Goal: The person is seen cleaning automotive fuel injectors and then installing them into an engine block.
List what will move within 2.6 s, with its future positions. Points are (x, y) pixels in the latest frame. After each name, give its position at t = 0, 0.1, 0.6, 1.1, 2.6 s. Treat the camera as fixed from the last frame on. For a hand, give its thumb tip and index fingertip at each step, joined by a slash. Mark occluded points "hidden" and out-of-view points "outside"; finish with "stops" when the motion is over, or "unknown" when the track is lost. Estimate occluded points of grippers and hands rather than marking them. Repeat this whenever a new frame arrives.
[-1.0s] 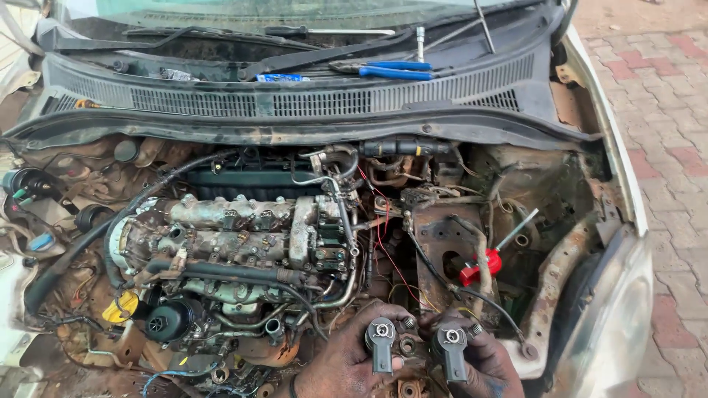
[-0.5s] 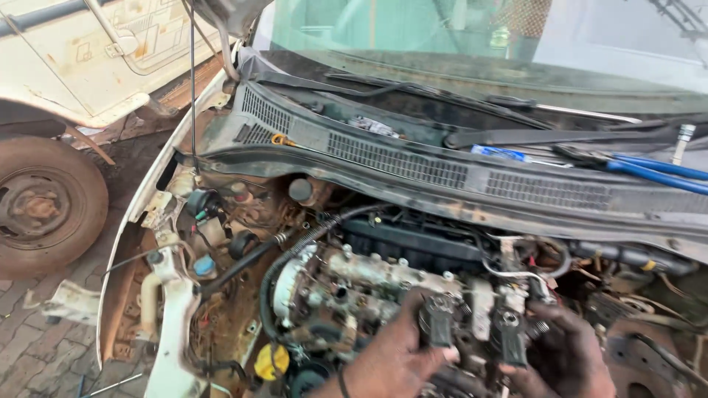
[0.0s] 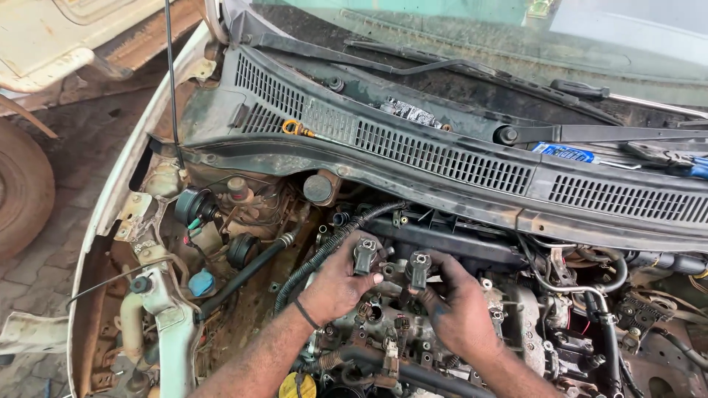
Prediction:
fuel injector with black connector: (365, 256) (363, 259) (361, 270) (354, 284) hidden
fuel injector with black connector: (419, 270) (416, 273) (406, 285) (393, 297) (380, 286)
left hand: (381, 280)/(380, 249) (379, 282)/(376, 251) (372, 288)/(375, 264) (354, 307)/(354, 270) (353, 291)/(343, 271)
right hand: (417, 290)/(422, 256) (410, 291)/(415, 260) (404, 300)/(404, 272) (412, 315)/(399, 274) (378, 304)/(396, 288)

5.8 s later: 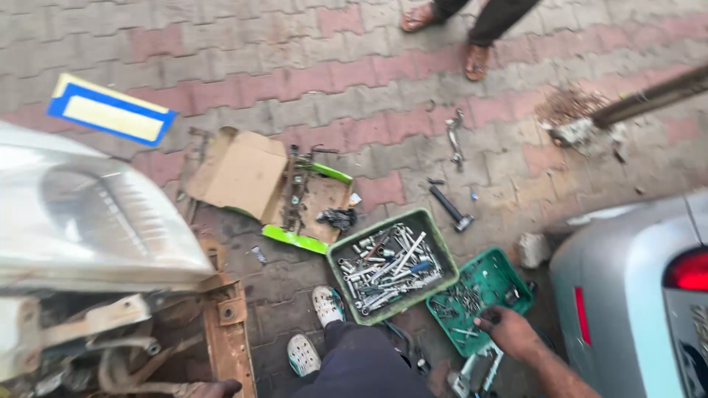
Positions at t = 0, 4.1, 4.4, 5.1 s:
right hand: (478, 323)/(488, 321) (425, 355)/(432, 350) (455, 324)/(457, 315) (464, 302)/(465, 299)

